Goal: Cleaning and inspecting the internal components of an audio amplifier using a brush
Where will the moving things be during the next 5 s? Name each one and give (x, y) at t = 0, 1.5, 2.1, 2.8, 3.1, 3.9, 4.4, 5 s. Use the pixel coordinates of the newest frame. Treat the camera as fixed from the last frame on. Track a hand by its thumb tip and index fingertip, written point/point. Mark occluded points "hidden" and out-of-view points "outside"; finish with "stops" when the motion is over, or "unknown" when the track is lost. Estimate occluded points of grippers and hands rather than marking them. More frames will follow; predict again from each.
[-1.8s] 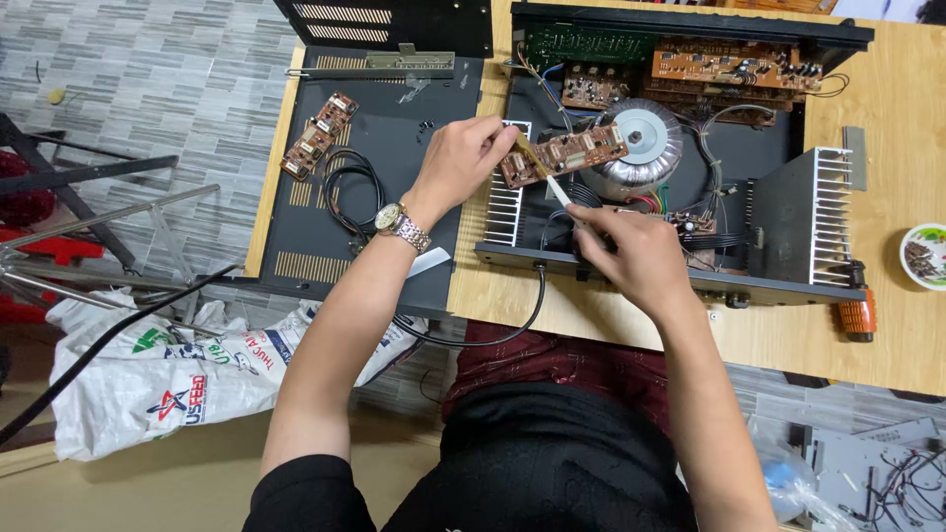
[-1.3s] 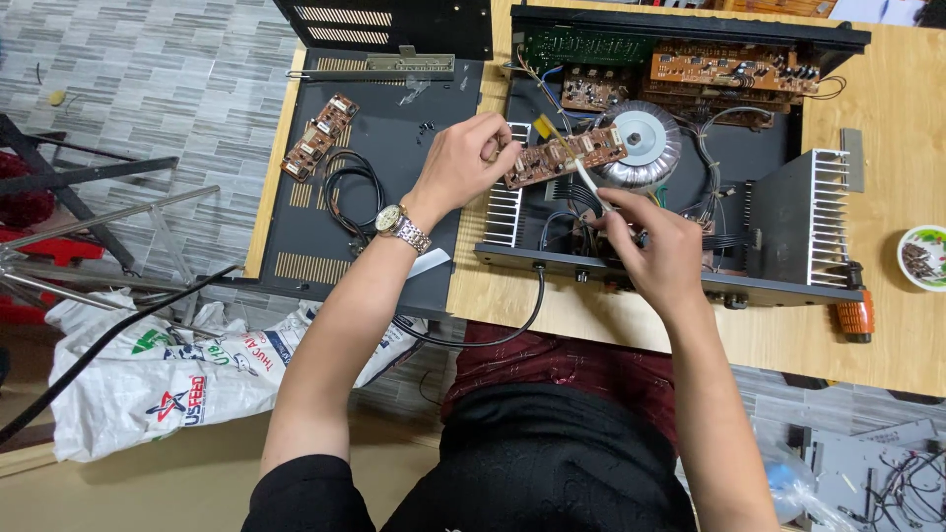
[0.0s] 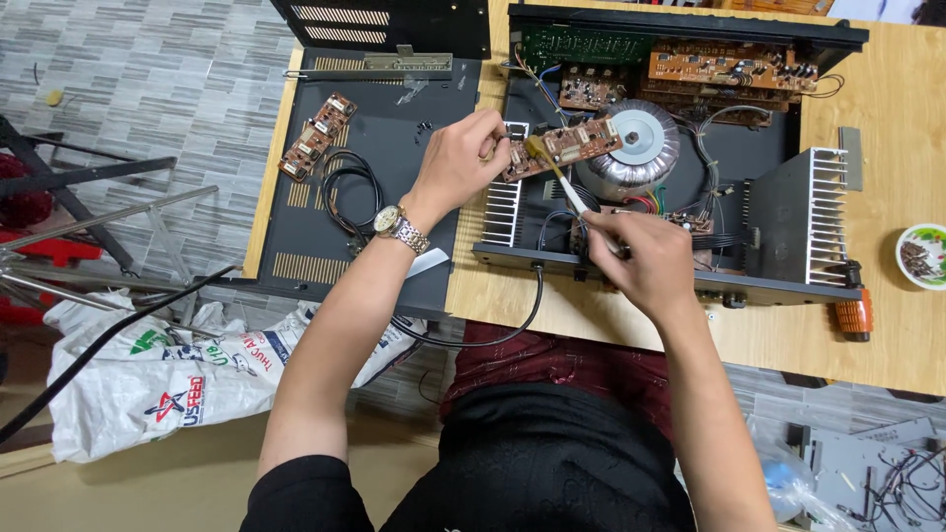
white-handled brush: (572, 197) (580, 195) (612, 158) (578, 172) (582, 170) (582, 176) (571, 182) (615, 135)
left hand: (508, 142)/(498, 142) (513, 145)/(501, 143) (512, 135)/(509, 133) (507, 131)/(510, 133) (504, 131)/(507, 136) (512, 133)/(519, 125) (513, 134)/(523, 121) (510, 132)/(526, 121)
right hand: (590, 230)/(587, 220) (609, 228)/(598, 220) (658, 198)/(631, 199) (619, 217)/(596, 204) (621, 207)/(597, 196) (627, 207)/(604, 196) (610, 216)/(592, 206) (668, 126)/(663, 137)

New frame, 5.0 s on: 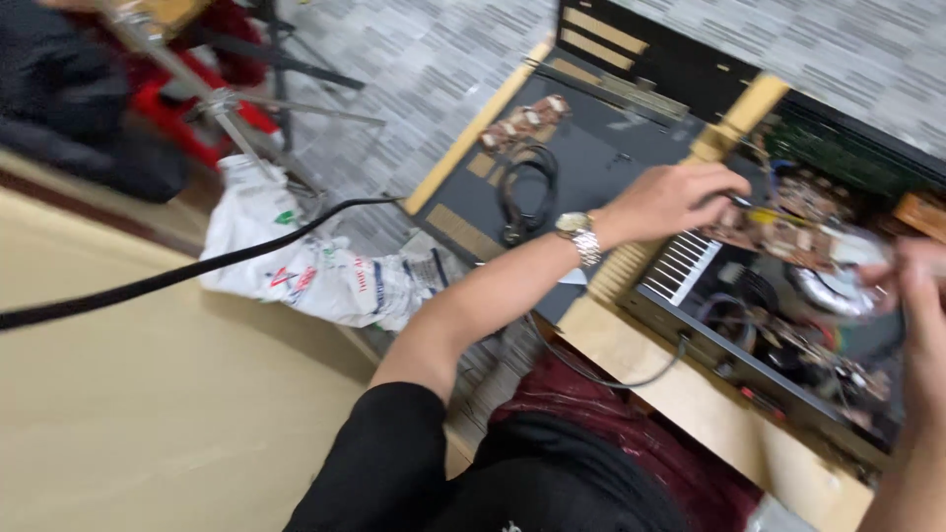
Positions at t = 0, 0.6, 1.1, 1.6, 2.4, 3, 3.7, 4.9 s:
white-handled brush: (835, 250) (849, 200) (827, 196) (858, 192) (890, 194) (875, 217) (871, 222) (864, 222)
left hand: (724, 198)/(746, 195) (728, 188)/(729, 195) (733, 194)/(724, 202) (735, 196)/(723, 201) (731, 195)/(721, 202) (746, 216)/(753, 202) (740, 241)/(742, 207) (735, 244)/(743, 205)
right hand: (910, 268)/(891, 276) (940, 169)/(914, 186) (906, 164)/(873, 177) outside/(908, 175) outside outside/(925, 207) outside/(920, 208) outside/(912, 214)

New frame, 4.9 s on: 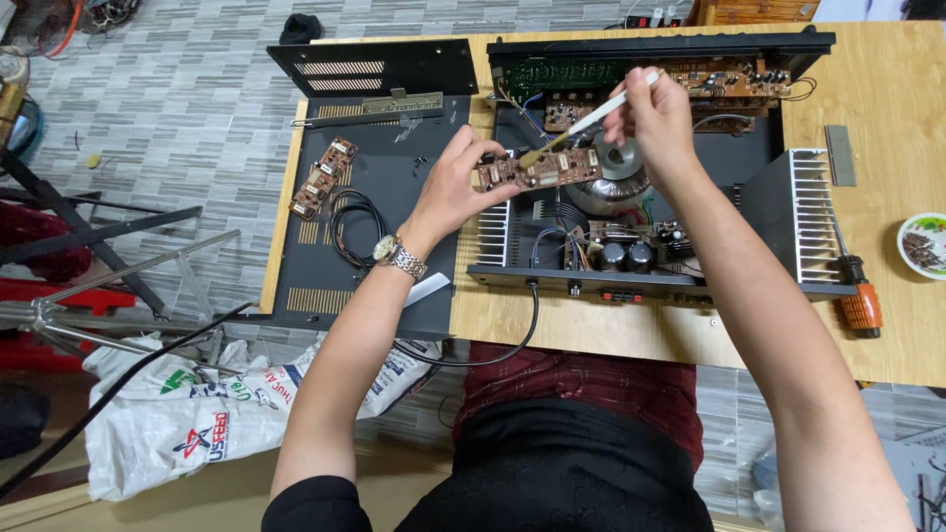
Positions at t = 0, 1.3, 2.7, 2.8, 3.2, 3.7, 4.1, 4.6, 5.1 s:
white-handled brush: (591, 118) (582, 110) (602, 94) (587, 111) (612, 84) (602, 86) (600, 99) stops
right hand: (632, 71)/(615, 95) (601, 51)/(590, 78) (624, 28)/(604, 64) (609, 41)/(591, 76) (654, 20)/(629, 48) (646, 22)/(617, 48) (638, 32)/(612, 64) (626, 32)/(604, 63) (641, 29)/(620, 57)

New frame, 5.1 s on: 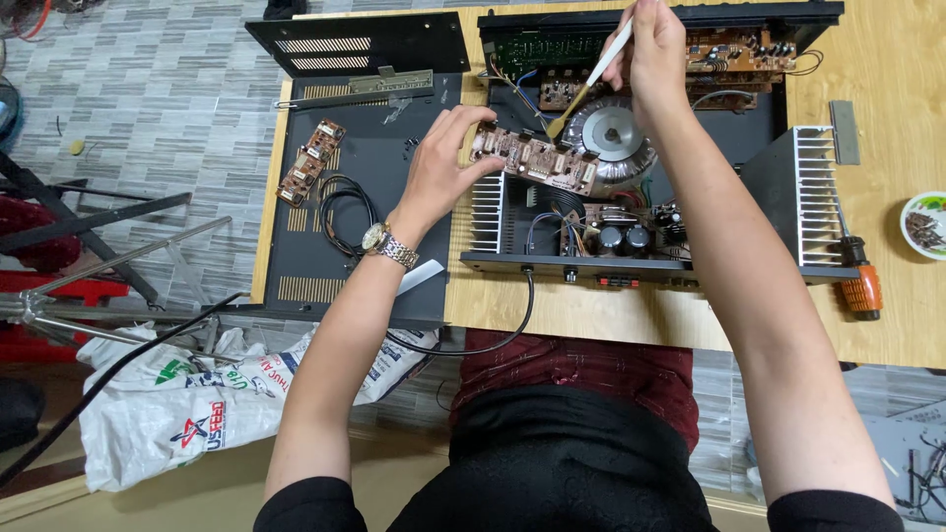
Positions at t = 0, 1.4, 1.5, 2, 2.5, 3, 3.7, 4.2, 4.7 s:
long brown circuit board: (534, 158) (536, 157) (537, 157) (532, 147) (528, 152) (529, 151) (504, 167) (534, 140) (528, 150)
white-handled brush: (599, 69) (595, 69) (592, 69) (619, 60) (611, 72) (618, 67) (578, 97) (586, 63) (577, 69)
left hand: (507, 160)/(496, 119) (506, 160)/(492, 120) (506, 160)/(492, 120) (505, 157)/(488, 123) (504, 169)/(485, 122) (506, 167)/(491, 122) (484, 185)/(473, 138) (503, 150)/(493, 115) (498, 160)/(497, 128)
right hand: outside/(620, 27) (632, 0)/(611, 34) outside/(607, 33) outside/(635, 32) (641, 9)/(629, 35) outside/(633, 37) (596, 62)/(594, 73) outside/(595, 32) (616, 8)/(590, 44)

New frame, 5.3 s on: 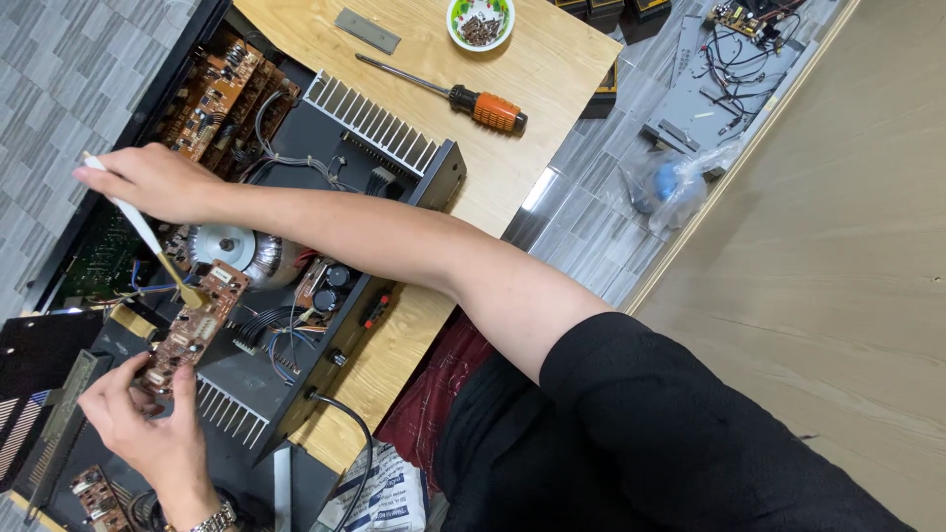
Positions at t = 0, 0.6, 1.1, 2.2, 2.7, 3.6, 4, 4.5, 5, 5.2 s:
long brown circuit board: (194, 328) (189, 325) (187, 319) (165, 324) (158, 325) stops
white-handled brush: (142, 228) (139, 220) (138, 218) (146, 221) (151, 195) (177, 207) (165, 198) (178, 196) (155, 174) (143, 184)
left hand: (182, 363)/(147, 354) (178, 362)/(142, 354) (175, 356)/(138, 346) (163, 358)/(127, 352) stops
right hand: (76, 175)/(125, 196) (73, 165)/(126, 189) (69, 161)/(126, 182) (111, 195)/(125, 197) (119, 161)/(126, 161) (141, 183)/(154, 185) (130, 169)/(142, 171) (143, 167)/(157, 171) (119, 136)/(137, 144) (104, 145)/(118, 157)

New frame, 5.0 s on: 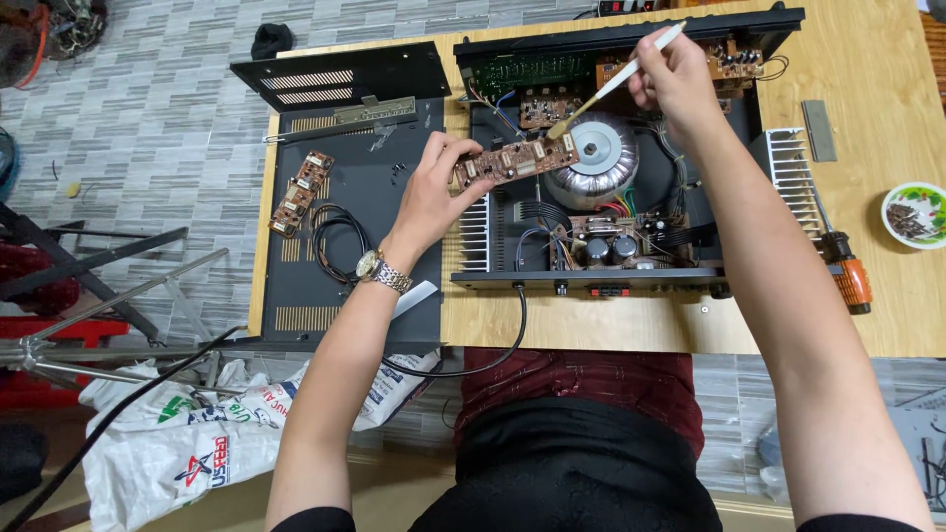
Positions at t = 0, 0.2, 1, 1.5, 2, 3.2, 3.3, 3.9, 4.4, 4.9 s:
long brown circuit board: (513, 161) (513, 163) (519, 176) stops
white-handled brush: (616, 80) (611, 79) (608, 86) (586, 119) (593, 102) (591, 106) (593, 103) (598, 99) (612, 86) (594, 102)
right hand: (639, 41)/(637, 55) (634, 38)/(626, 52) (633, 42)/(618, 66) (593, 78)/(592, 103) (606, 56)/(600, 79) (602, 64)/(596, 90) (603, 59)/(597, 85) (615, 50)/(605, 77) (635, 37)/(624, 65) (605, 56)/(595, 73)

